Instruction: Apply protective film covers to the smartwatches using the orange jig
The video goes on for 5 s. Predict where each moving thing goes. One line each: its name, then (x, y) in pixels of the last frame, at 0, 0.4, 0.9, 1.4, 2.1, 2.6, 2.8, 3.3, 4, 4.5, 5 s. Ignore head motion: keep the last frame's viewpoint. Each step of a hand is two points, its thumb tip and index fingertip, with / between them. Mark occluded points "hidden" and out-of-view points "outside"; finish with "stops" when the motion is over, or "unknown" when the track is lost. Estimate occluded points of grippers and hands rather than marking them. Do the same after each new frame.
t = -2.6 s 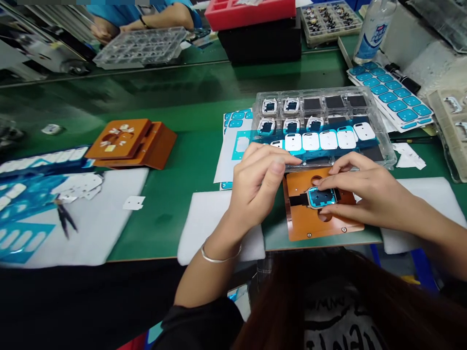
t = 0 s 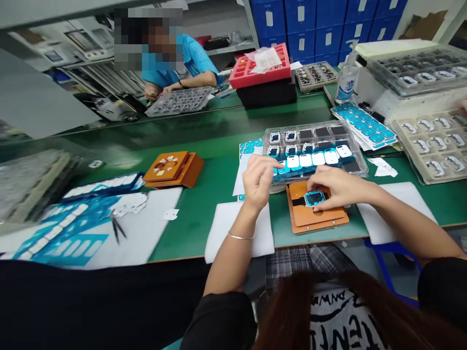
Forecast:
white smartwatch case with blue rim: (314, 198) (309, 181) (306, 183) (313, 190) (286, 153) (222, 168) (224, 167) (216, 144) stops
blue film strip with white covers: (312, 159) (312, 159) (312, 159) (312, 159) (312, 159) (312, 159) (312, 159) (312, 159) (297, 162) (294, 159) (301, 158)
white-backed black film cover: hidden (306, 171) (302, 175) (310, 179) (332, 191) (341, 195) (341, 195) (341, 195) hidden hidden hidden
white-backed black film cover: hidden hidden hidden hidden hidden hidden hidden (306, 160) (292, 163) (294, 158) (287, 153)
left hand: (270, 171)/(284, 172) (319, 210)/(311, 170) (317, 215)/(307, 181) (320, 222)/(317, 188) (279, 186)/(272, 148) (227, 166)/(218, 162) (228, 171)/(219, 167) (230, 158)/(233, 158) (265, 157)/(250, 142) (214, 166)/(245, 135) (293, 166)/(290, 168)
right hand: (314, 211)/(313, 195) (318, 181)/(313, 181) (313, 188)/(308, 185) (313, 190)/(316, 191) unknown

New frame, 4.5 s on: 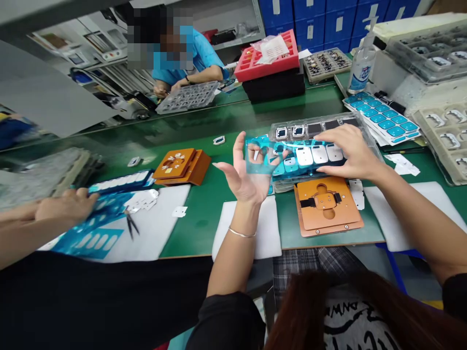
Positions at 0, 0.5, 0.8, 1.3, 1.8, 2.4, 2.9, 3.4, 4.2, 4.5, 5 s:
white smartwatch case with blue rim: (317, 143) (317, 143) (317, 143) (317, 143) (317, 143) (317, 143) (317, 143) (320, 143) (310, 173) (313, 177) (313, 173)
blue film strip with white covers: (304, 157) (312, 155) (294, 159) (299, 164) (310, 157) (310, 160) (314, 162) (317, 162) (310, 158) stops
white-backed black film cover: (304, 156) (296, 150) (301, 159) (324, 150) (331, 182) (325, 201) stops
left hand: (217, 165)/(250, 130) (302, 165)/(299, 166) (306, 172)/(304, 174) (310, 177)/(311, 178) (288, 162)/(262, 142) (295, 170)/(278, 153) (307, 179)/(300, 166) (298, 182)/(299, 169) (310, 190)/(302, 151) (320, 202)/(317, 161) (319, 196)/(310, 171)
right hand: (317, 168)/(312, 141) (308, 174)/(306, 152) (302, 182)/(299, 160) (332, 151)/(324, 146) (330, 183)/(331, 180) (326, 193)/(325, 195) (327, 139)/(315, 143) (326, 140)/(317, 145) (323, 175)/(319, 152) (322, 193)/(320, 170) (320, 186)/(317, 167)

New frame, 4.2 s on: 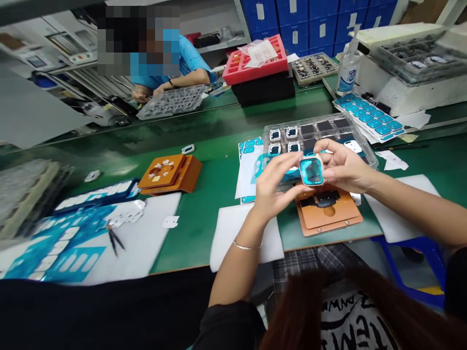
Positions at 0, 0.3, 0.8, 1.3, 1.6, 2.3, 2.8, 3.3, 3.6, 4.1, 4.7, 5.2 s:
white smartwatch case with blue rim: (312, 171) (315, 175) (314, 171) (321, 187) (325, 189) (324, 197) (323, 196) (321, 199) (323, 199) (327, 198) (322, 183) (317, 185)
white-backed black film cover: (325, 198) (325, 198) (325, 198) hidden hidden hidden hidden hidden hidden hidden (320, 190) (316, 194)
left hand: (310, 189)/(301, 150) (321, 199)/(317, 159) (319, 193)/(310, 169) (321, 203)/(325, 202) (309, 194)/(307, 183) (305, 186)/(305, 187) (304, 186)/(304, 188) (286, 173)/(289, 176) (279, 168)/(280, 169) (277, 168)/(280, 169) (326, 206)/(318, 171) (324, 206)/(317, 178)
right hand: (323, 173)/(316, 151) (322, 190)/(320, 168) (321, 183)/(316, 165) (323, 209)/(306, 177) (329, 197)/(320, 184) (326, 208)/(320, 193) (327, 206)/(323, 195) (305, 228)/(280, 175) (293, 233)/(267, 189) (314, 198)/(309, 184) (333, 181)/(325, 178) (322, 184)/(319, 182)

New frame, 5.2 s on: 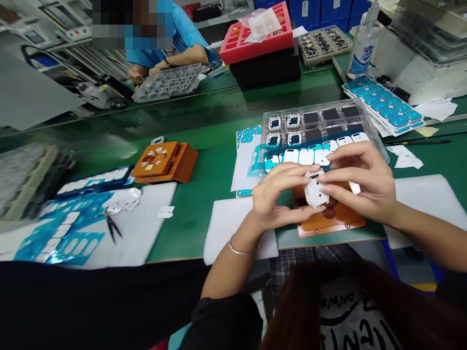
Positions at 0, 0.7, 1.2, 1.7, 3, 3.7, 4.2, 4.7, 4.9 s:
white smartwatch case with blue rim: (317, 190) (318, 190) (262, 148) (227, 158) (198, 141) stops
blue film strip with white covers: (309, 155) (309, 155) (309, 155) (309, 155) (318, 156) (346, 150) (338, 154) (323, 159) (317, 150)
white-backed black film cover: (317, 194) (335, 193) (356, 186) (357, 189) hidden hidden hidden hidden hidden
white-backed black film cover: hidden hidden hidden (293, 154) (290, 155) (293, 156) (298, 167) (337, 149) (345, 156)
left hand: (324, 211)/(316, 181) (323, 210)/(314, 183) (262, 162)/(248, 142) (233, 164)/(221, 159) (294, 170)/(287, 148) unknown
right hand: (323, 186)/(320, 184) (329, 193)/(338, 199) (363, 183)/(361, 191) unknown

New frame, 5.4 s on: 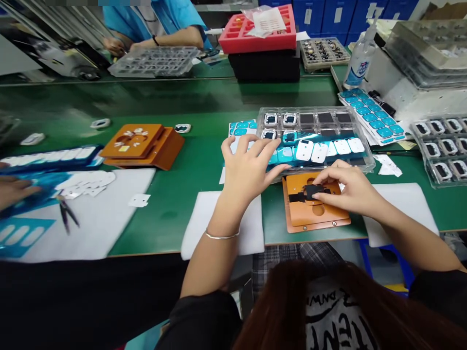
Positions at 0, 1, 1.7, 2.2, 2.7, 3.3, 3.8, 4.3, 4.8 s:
white smartwatch case with blue rim: (290, 137) (290, 137) (292, 135) (325, 146) (315, 173) (316, 179) (307, 177) (316, 195) (314, 195)
left hand: (287, 165)/(282, 141) (322, 213)/(315, 206) (320, 213)/(310, 205) (317, 200)/(316, 194) (301, 180)/(306, 178) (304, 188)/(310, 188) (316, 189)/(306, 180) (275, 150)/(292, 164) (276, 148)/(294, 167)
right hand: (316, 193)/(315, 189) (318, 145)/(315, 145) (303, 132)/(297, 140) (332, 144)/(330, 135) (322, 178)/(318, 158) (324, 190)/(326, 159) (312, 191)/(299, 188) (316, 204)/(310, 188) (314, 205)/(309, 188)

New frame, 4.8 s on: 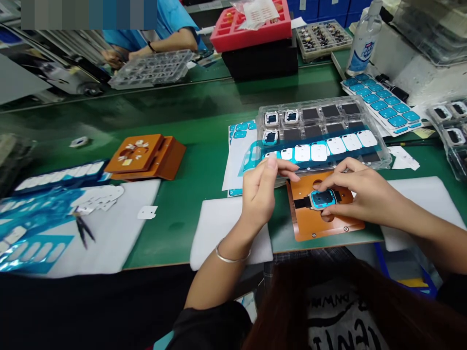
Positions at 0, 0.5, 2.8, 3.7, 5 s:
white smartwatch case with blue rim: (323, 198) (323, 199) (316, 183) (320, 207) (205, 145)
white-backed black film cover: hidden hidden (319, 176) (319, 209) (358, 194)
left hand: (276, 153)/(299, 171) (278, 155)/(298, 169) (325, 192)/(325, 161) (330, 226)/(335, 187) (221, 145)/(204, 139)

